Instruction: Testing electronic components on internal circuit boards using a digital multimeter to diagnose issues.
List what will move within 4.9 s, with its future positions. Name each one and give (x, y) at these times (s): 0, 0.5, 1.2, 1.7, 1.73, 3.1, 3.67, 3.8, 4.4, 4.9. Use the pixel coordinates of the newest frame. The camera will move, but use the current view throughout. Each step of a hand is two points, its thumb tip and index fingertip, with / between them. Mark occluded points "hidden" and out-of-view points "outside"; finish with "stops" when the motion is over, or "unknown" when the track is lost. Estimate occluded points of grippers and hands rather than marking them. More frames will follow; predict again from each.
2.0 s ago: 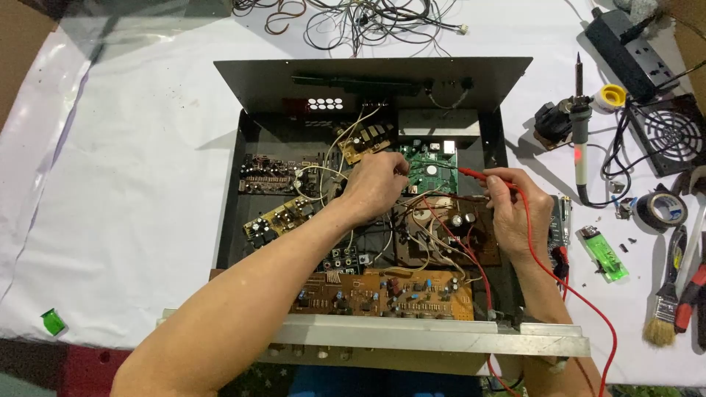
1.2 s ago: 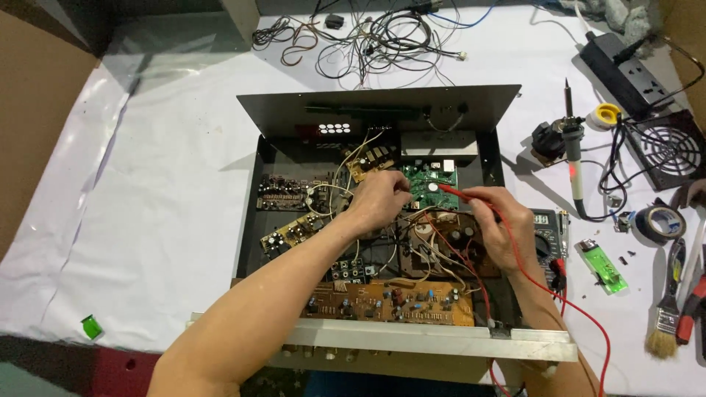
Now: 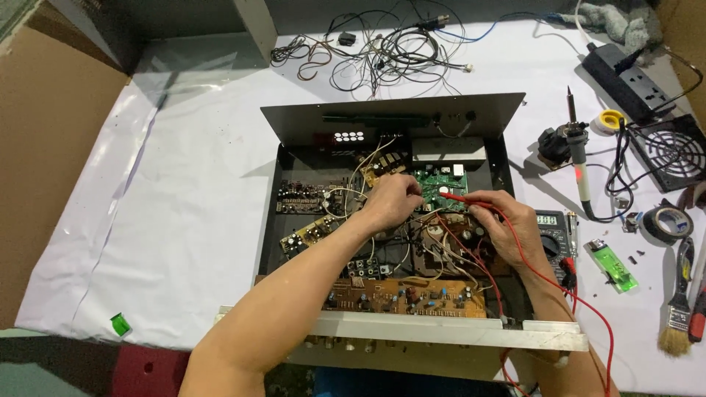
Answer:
red multimeter probe: (462, 200) (460, 200) (461, 201) (470, 197) (471, 196) (486, 203) stops
right hand: (470, 207)/(466, 194) (469, 207)/(465, 197) (471, 207)/(466, 196) (477, 203)/(477, 195) (480, 202)/(481, 194) (491, 198)/(491, 200) (491, 196)/(491, 197) (488, 196)/(489, 198) (490, 196)/(490, 197) (496, 194)/(491, 199)

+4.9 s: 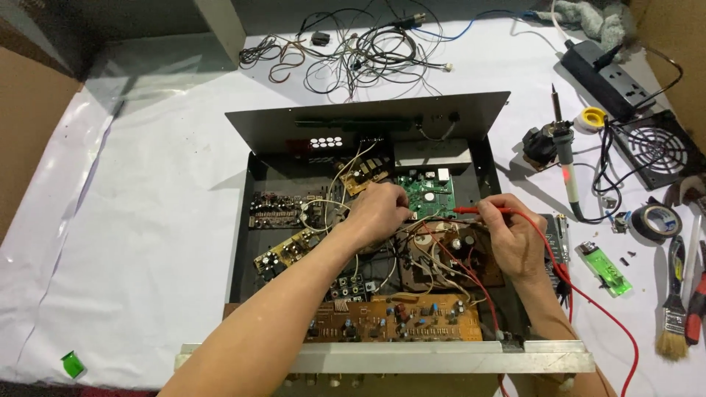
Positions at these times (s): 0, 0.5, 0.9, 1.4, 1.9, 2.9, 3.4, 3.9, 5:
red multimeter probe: (477, 211) (481, 204) (481, 215) (510, 218) (505, 219) (504, 217) (505, 218) (505, 216) (481, 223)
left hand: (407, 214)/(406, 212) (408, 217)/(403, 217) (417, 239)/(409, 228) (402, 233)/(401, 231) (402, 235)/(403, 231) (423, 244)/(428, 240) (422, 246)/(424, 242) (428, 237)/(429, 231) (421, 223)/(415, 219)
right hand: (484, 200)/(479, 206) (483, 204)/(481, 200) (495, 199)/(486, 207) (527, 200)/(516, 218) (516, 198)/(508, 215) (521, 198)/(509, 217) (519, 198)/(508, 217) (524, 200)/(512, 213) (494, 206)/(486, 220)

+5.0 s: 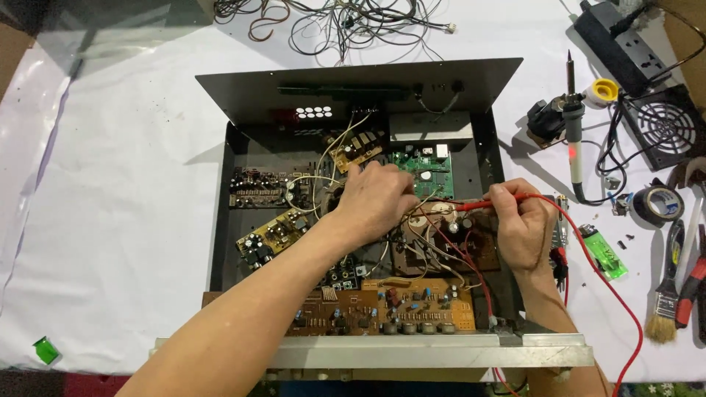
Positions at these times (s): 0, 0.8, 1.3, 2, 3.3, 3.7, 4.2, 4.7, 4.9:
red multimeter probe: (480, 204) (471, 191) (469, 191) (470, 192) (470, 192) (470, 193) (471, 192) (470, 198) (470, 200)
left hand: (415, 204)/(409, 199) (408, 205)/(403, 211) (405, 202)/(402, 211) (409, 204)/(405, 207) (406, 204)/(404, 211) (406, 202)/(402, 212) (409, 199)/(407, 205) (386, 195)/(387, 193) (390, 205)/(392, 199)
right hand: (495, 186)/(485, 201) (483, 183)/(477, 185) (482, 183)/(476, 185) (480, 183)/(474, 186) (482, 183)/(476, 187) (481, 183)/(476, 187) (484, 184)/(479, 188) (490, 183)/(480, 192) (489, 185)/(480, 196)

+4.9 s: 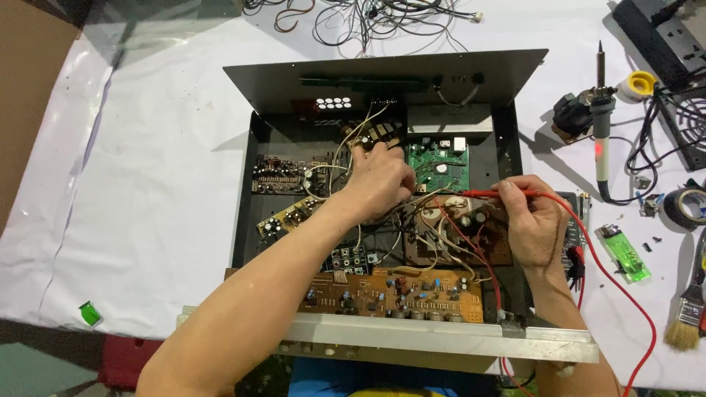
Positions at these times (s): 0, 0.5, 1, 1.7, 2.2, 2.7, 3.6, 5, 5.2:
red multimeter probe: (484, 194) (479, 198) (463, 205) (461, 205) (462, 205) (462, 205) (498, 207) (447, 229) (447, 229)
left hand: (404, 197)/(407, 191) (407, 204)/(407, 201) (410, 197)/(403, 195) (411, 196)/(404, 196) (409, 198)/(403, 197) (409, 198)/(404, 198) (404, 227)/(392, 222) (404, 241)/(400, 233) (410, 250)/(403, 236)
right hand: (504, 180)/(494, 191) (497, 184)/(487, 195) (471, 195)/(467, 200) (469, 196)/(465, 199) (469, 197)/(466, 198) (468, 196)/(465, 199) (534, 188)/(515, 196) (463, 224)/(456, 224) (463, 223)/(456, 224)

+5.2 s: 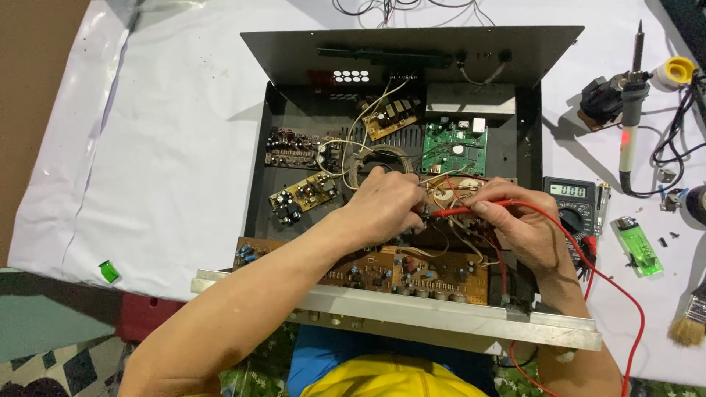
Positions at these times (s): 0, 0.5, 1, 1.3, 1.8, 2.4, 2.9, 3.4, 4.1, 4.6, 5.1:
red multimeter probe: (460, 210) (462, 211) (462, 210) (493, 209) (537, 205) (525, 205) (535, 191) (544, 205) (480, 204) (481, 190) (479, 187)
left hand: (420, 229)/(414, 215) (423, 230)/(421, 218) (422, 229)/(419, 216) (425, 232)/(420, 211) (428, 235)/(444, 229) (437, 230)/(437, 221) (433, 231)/(436, 219) (431, 224)/(425, 215) (427, 226)/(426, 219) (424, 187)/(423, 175) (433, 180)/(430, 164)
right hand: (477, 204)/(470, 205) (478, 203)/(469, 205) (480, 202)/(473, 205) (524, 180)/(508, 199) (583, 159)/(553, 197) (541, 161)/(529, 195) (555, 157)/(540, 186) (586, 165)/(563, 200) (488, 186)/(486, 204) (498, 178)/(491, 184) (497, 178)/(489, 184)

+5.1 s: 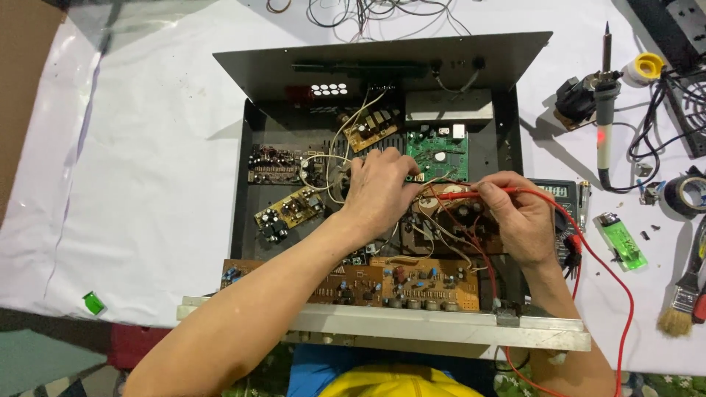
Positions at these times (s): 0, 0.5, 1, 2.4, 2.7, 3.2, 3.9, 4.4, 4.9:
red multimeter probe: (462, 195) (490, 173) (489, 173) (491, 184) (490, 176) (457, 196) stops
left hand: (417, 190)/(413, 174) (449, 177)/(451, 169) (437, 178)/(436, 173) (362, 177)/(357, 171) (372, 165)/(364, 173) (394, 191)/(391, 185) (396, 190)/(396, 186) (404, 195)/(404, 190) (404, 192)/(405, 187)
right hand: (479, 186)/(472, 192) (498, 167)/(494, 167) (500, 167)/(494, 166) (505, 178)/(500, 177) (508, 170)/(506, 172) (466, 189)/(462, 189) (474, 183)/(469, 186) stops

